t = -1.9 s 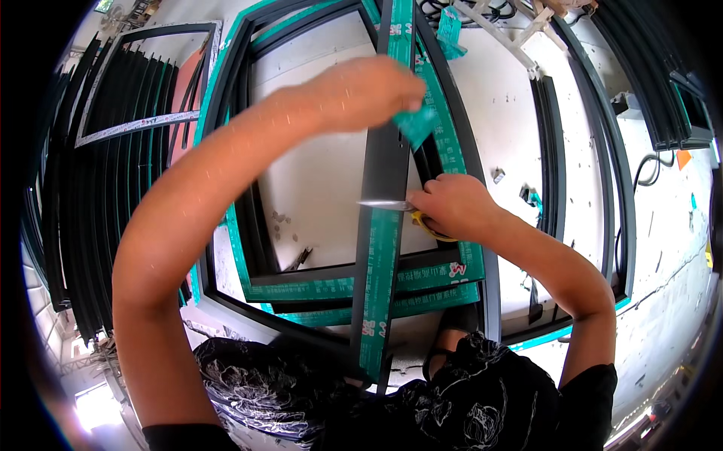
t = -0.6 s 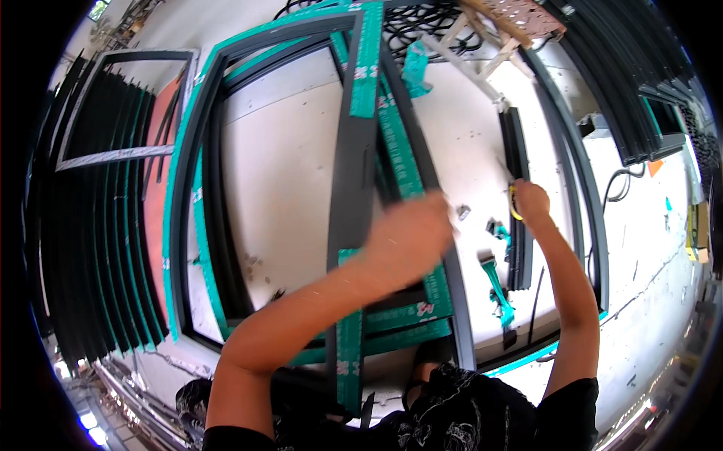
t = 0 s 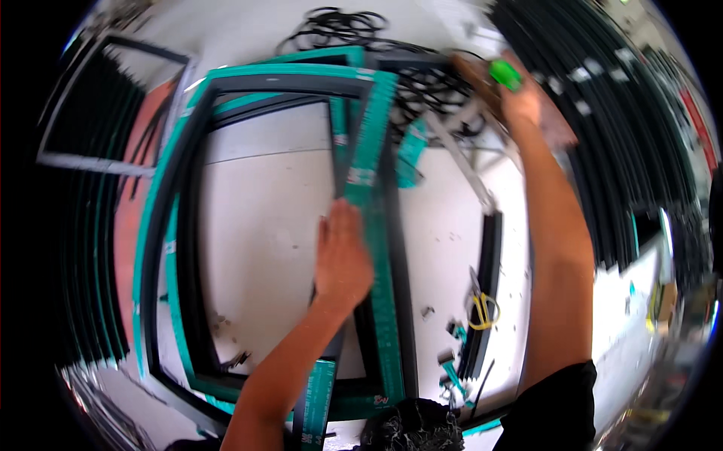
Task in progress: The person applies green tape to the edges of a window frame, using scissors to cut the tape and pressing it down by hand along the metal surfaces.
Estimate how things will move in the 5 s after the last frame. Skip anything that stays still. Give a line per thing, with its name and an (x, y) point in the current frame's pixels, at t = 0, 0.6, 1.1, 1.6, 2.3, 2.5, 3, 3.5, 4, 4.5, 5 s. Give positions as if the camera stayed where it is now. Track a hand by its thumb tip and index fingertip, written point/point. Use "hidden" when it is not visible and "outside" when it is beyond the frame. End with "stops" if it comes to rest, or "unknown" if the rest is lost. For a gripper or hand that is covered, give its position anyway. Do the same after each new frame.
black window frame with teal film: (249, 231) (239, 248) (240, 265) (242, 278) stops
green tape roll: (505, 76) (554, 89) (372, 406) outside (294, 440) (324, 409) (341, 376) (333, 371) (291, 332) (279, 337) (240, 387)
left hand: (369, 244)/(358, 210) (378, 240)/(371, 205) (352, 265)/(352, 239) (313, 417)/(331, 394) (285, 308)/(292, 315) (274, 306)/(280, 313) (315, 304)/(320, 306) (307, 320)/(311, 316) (315, 318)/(310, 297) (298, 317)/(305, 308) (256, 367)/(270, 337)
right hand: (505, 85)/(516, 82) (548, 81)/(556, 107) (409, 339)/(365, 307) (354, 441)/(331, 395) (350, 380)/(355, 345) (379, 353)/(373, 345) (360, 326)/(358, 328) (346, 329)/(339, 327) (320, 294)/(319, 294) (347, 358)/(344, 355) (312, 361)/(341, 362)

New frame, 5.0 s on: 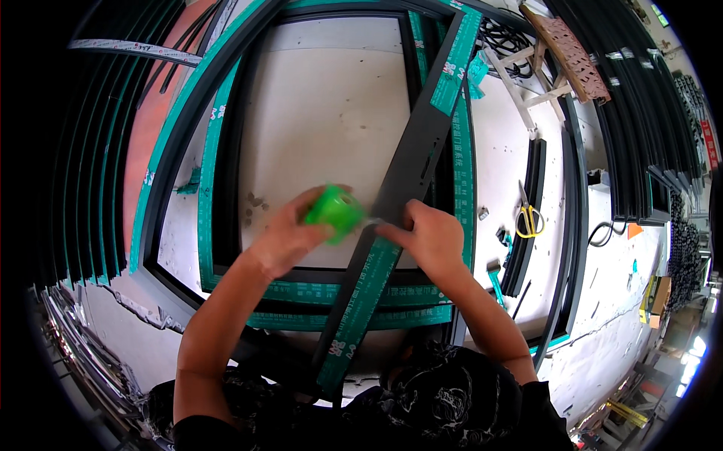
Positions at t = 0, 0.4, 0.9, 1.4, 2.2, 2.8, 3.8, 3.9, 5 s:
green tape roll: (334, 213) (428, 255) (415, 226) (332, 190) (363, 208) (391, 225) (583, 286) (548, 239) (230, 218)
left hand: (327, 223)/(343, 192) (425, 275)/(419, 229) (366, 209)/(372, 211) (351, 192)/(352, 179) (373, 218)/(377, 216) (378, 203)/(369, 198) (406, 245)/(403, 241) (401, 254)/(395, 250) (209, 230)/(207, 218)
right hand: (382, 232)/(416, 233) (442, 255)/(423, 233) (401, 230)/(413, 212) (424, 222)/(426, 211) (375, 239)/(378, 212) (409, 220)/(394, 208) (584, 313)/(579, 232) (556, 233)/(540, 198) (229, 188)/(237, 192)

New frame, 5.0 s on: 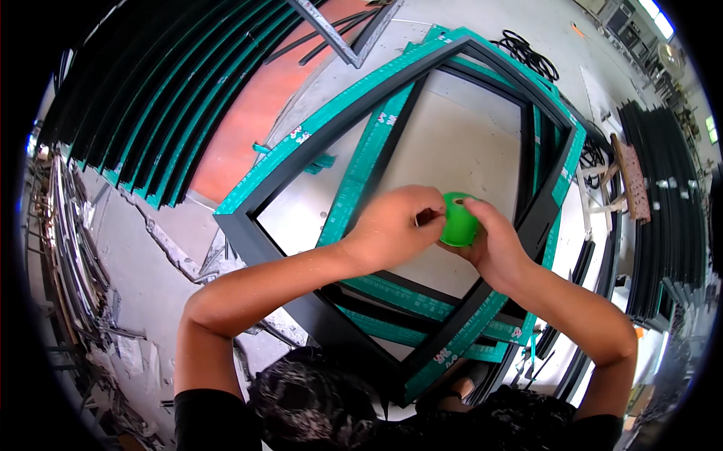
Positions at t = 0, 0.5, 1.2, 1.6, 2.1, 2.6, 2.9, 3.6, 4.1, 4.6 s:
black window frame with teal film: (424, 197) (418, 204) (423, 212) (421, 215) (398, 209) (421, 206) (407, 205) (413, 193) (474, 205) (508, 203)
green tape roll: (458, 220) (361, 263) (373, 219) (372, 235) (383, 233) (343, 227) (332, 219) (401, 245) (481, 234) (507, 255)
left hand: (442, 221)/(442, 211) (278, 199)/(257, 175) (295, 246)/(266, 214) (290, 260)/(262, 239) (270, 220)/(247, 196) (284, 281)/(261, 260) (283, 292)/(263, 277) (296, 271)/(277, 268) (380, 304)/(369, 310) (465, 309)/(462, 321)
right hand: (469, 198)/(450, 202) (361, 252)/(358, 253) (388, 207)/(373, 205) (379, 222)/(372, 223) (389, 221)/(383, 220) (345, 215)/(342, 217) (336, 209)/(329, 209) (398, 242)/(402, 232) (478, 232)/(483, 224) (509, 250)/(509, 245)

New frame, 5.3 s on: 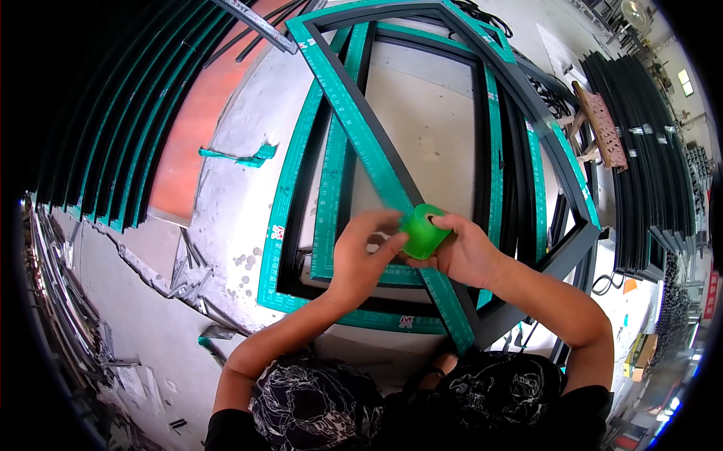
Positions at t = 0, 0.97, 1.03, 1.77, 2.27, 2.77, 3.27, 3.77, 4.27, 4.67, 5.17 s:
green tape roll: (423, 231) (413, 228) (415, 224) (369, 280) (352, 300) (368, 301) (468, 187) (375, 210) (371, 218) (360, 226) (354, 267)
left hand: (399, 233)/(396, 218) (389, 237)/(383, 235) (392, 237)/(386, 235) (382, 223)/(379, 232) (358, 211)/(360, 214) (359, 204)/(355, 206) (363, 211)/(366, 212) (375, 205)/(380, 200) (381, 211)/(376, 211) (366, 225)/(357, 215) (369, 259)/(361, 236)
right hand: (437, 214)/(412, 217) (421, 214)/(404, 214) (423, 213)/(407, 211) (373, 252)/(365, 235) (347, 278)/(360, 256) (359, 316)/(354, 276) (449, 185)/(456, 176) (392, 200)/(388, 201) (394, 211)/(403, 189) (391, 218)/(413, 188) (397, 209)/(415, 188)

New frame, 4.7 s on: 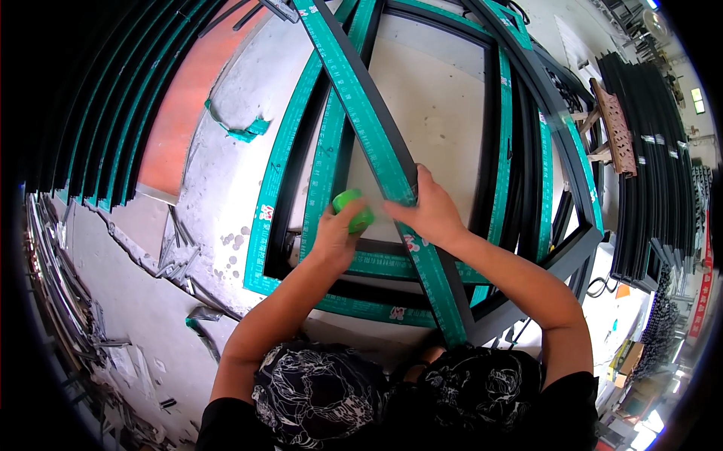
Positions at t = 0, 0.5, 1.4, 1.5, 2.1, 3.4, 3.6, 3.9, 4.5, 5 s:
green tape roll: (352, 211) (343, 258) (424, 179) (416, 184) (367, 219) (361, 200) (363, 212) (392, 206) (458, 168) (470, 161)
left hand: (359, 210)/(350, 198) (360, 252)/(353, 224) (371, 203)/(370, 197) (381, 205)/(380, 191) (376, 221)/(371, 203) (371, 201)/(375, 192) (366, 215)/(371, 207) (371, 207)/(384, 200) (450, 174)/(438, 171) (442, 171)/(428, 174)
right hand: (387, 206)/(412, 174) (394, 197)/(415, 174) (409, 184)/(418, 170) (396, 194)/(393, 189) (431, 168)/(426, 166) (411, 194)/(410, 191) (433, 170)/(430, 171) (388, 205)/(397, 203) (454, 157)/(461, 163) (471, 158)/(481, 171)

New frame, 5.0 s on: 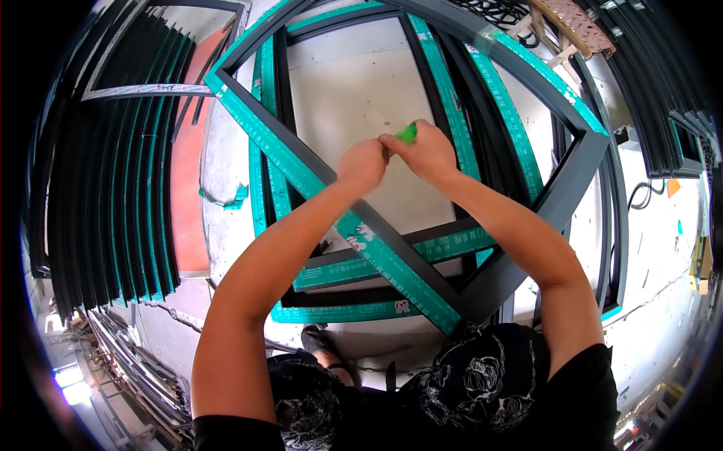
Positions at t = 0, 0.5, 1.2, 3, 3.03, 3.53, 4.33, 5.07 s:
black window frame with teal film: (407, 118) (407, 118) (399, 122) (393, 133) (393, 130) (430, 137) (656, 400) hidden
green tape roll: (406, 135) (401, 163) (410, 191) (424, 188) stops
left hand: (385, 159)/(378, 167) (349, 192)/(348, 181) (312, 138)/(299, 141) (311, 204)/(310, 200) (308, 205)/(308, 201) (303, 207)/(292, 212) outside/(289, 429) unknown
right hand: (380, 139)/(409, 141) (392, 182)/(405, 157) (408, 198)/(416, 185) (448, 312)/(450, 267) (445, 310)/(444, 267) (471, 354)/(476, 303) unknown

